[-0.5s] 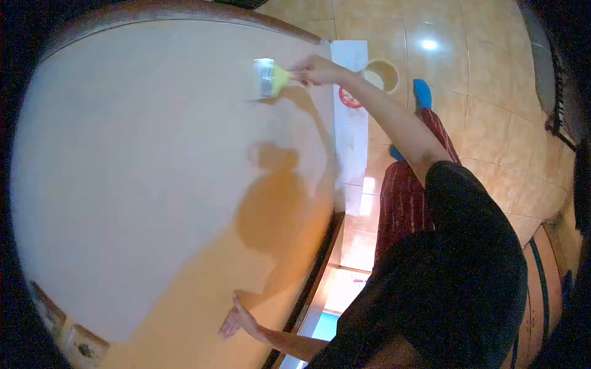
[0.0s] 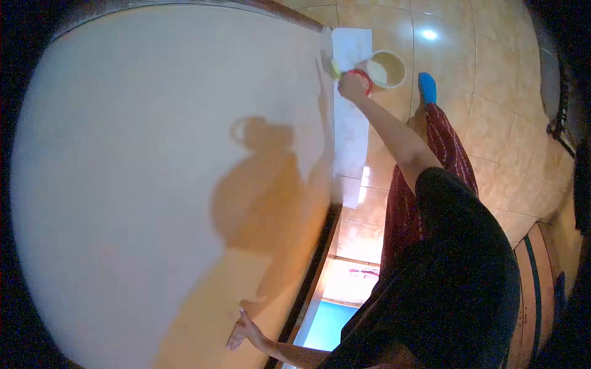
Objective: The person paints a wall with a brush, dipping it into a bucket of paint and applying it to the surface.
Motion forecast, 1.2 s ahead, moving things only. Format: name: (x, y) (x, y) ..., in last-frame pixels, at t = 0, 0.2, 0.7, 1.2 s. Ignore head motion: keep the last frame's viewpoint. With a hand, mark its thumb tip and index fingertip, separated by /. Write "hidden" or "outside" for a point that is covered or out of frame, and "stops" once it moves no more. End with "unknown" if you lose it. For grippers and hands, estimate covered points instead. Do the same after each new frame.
paintbrush with yellow-green handle: (335, 69) (324, 62) (319, 120) (315, 35)
right hand: (339, 86)/(341, 83) (336, 80)/(334, 70) (348, 114)/(332, 109) (336, 52)/(333, 43)

